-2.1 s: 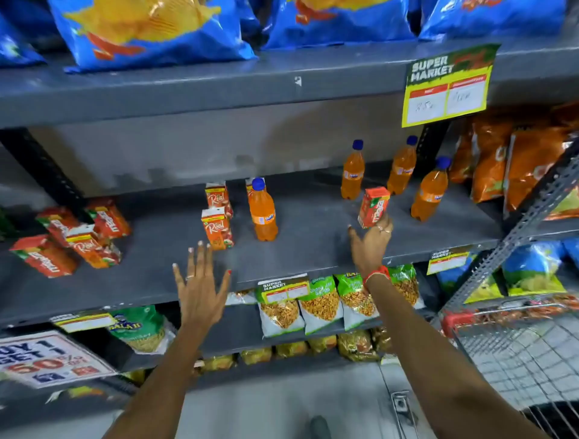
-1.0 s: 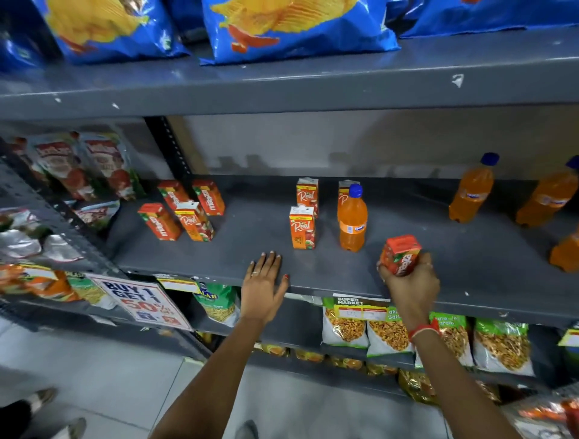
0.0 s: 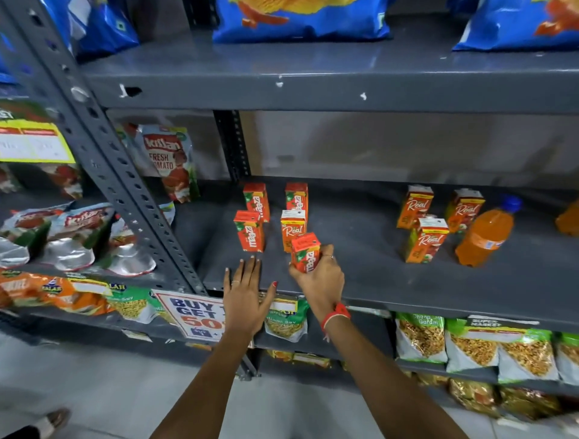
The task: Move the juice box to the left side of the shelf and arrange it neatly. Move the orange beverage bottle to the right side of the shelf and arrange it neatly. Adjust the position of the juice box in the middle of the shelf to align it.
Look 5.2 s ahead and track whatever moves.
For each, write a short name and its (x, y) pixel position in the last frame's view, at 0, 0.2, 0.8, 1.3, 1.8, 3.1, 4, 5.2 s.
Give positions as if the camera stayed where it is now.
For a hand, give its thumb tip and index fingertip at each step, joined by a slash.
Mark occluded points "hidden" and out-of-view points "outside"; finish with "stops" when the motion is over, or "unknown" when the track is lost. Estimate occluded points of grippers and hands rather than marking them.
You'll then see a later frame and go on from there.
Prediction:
orange soda bottle with blue cap: (486, 234) (486, 234) (486, 234) (491, 229) (510, 240) outside stops
orange Real juice box: (293, 227) (293, 227) (293, 227) (293, 227) (293, 227) (293, 227) (293, 227) (414, 262)
left hand: (275, 278)/(258, 265) (274, 278)/(258, 265) (298, 292)/(278, 266) (407, 288)/(381, 270) (403, 292)/(381, 274) (449, 308)/(434, 283) (301, 293)/(281, 277) (378, 307)/(367, 279)
right hand: (289, 263)/(315, 255) (283, 262)/(312, 255) (398, 248)/(443, 240) (477, 240)/(521, 235) (487, 255)/(518, 244) (535, 274)/(570, 263) (315, 249)/(315, 227) (416, 277)/(421, 257)

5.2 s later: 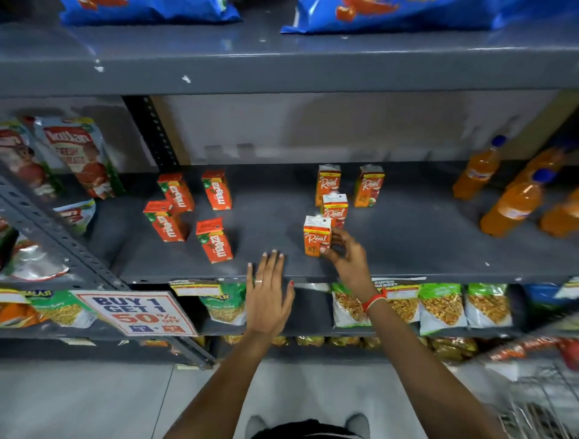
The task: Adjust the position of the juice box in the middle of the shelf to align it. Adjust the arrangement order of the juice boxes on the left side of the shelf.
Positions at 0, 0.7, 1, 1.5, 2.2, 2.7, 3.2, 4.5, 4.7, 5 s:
red Maaza juice box: (214, 240) (214, 240) (214, 240) (214, 240) (208, 217) stops
orange Real juice box: (318, 236) (381, 212) stops
left hand: (289, 281)/(281, 256) (307, 275)/(295, 252) (306, 275)/(295, 253) (211, 281)/(194, 261) (204, 272)/(191, 252) (206, 272)/(192, 252) (285, 272)/(270, 250) (325, 227)/(320, 215) stops
right hand: (321, 250)/(327, 231) (381, 225)/(385, 210) (384, 230)/(398, 206) (242, 268)/(249, 238) (209, 229)/(221, 213) (208, 232)/(220, 212) (324, 247)/(327, 235) (375, 226)/(382, 210) stops

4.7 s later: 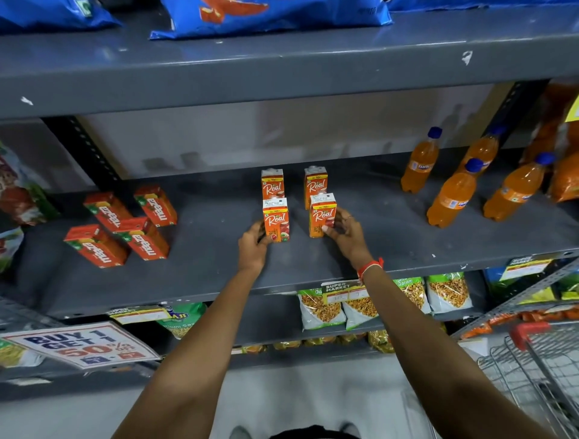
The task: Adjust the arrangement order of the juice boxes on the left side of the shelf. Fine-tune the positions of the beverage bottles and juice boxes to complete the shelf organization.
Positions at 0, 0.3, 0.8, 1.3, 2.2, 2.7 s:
orange soda bottle with blue cap: (453, 195) (453, 195) (453, 195) (444, 195) (434, 200) (434, 200)
left hand: (272, 237)/(268, 224) (273, 236)/(268, 224) (312, 249)/(300, 235) (439, 226)/(426, 203) (406, 237)/(404, 218) (212, 270)/(211, 255)
right hand: (322, 229)/(329, 211) (324, 227)/(331, 209) (390, 243)/(392, 227) (451, 223)/(467, 198) (442, 241)/(453, 223) (276, 266)/(268, 256)

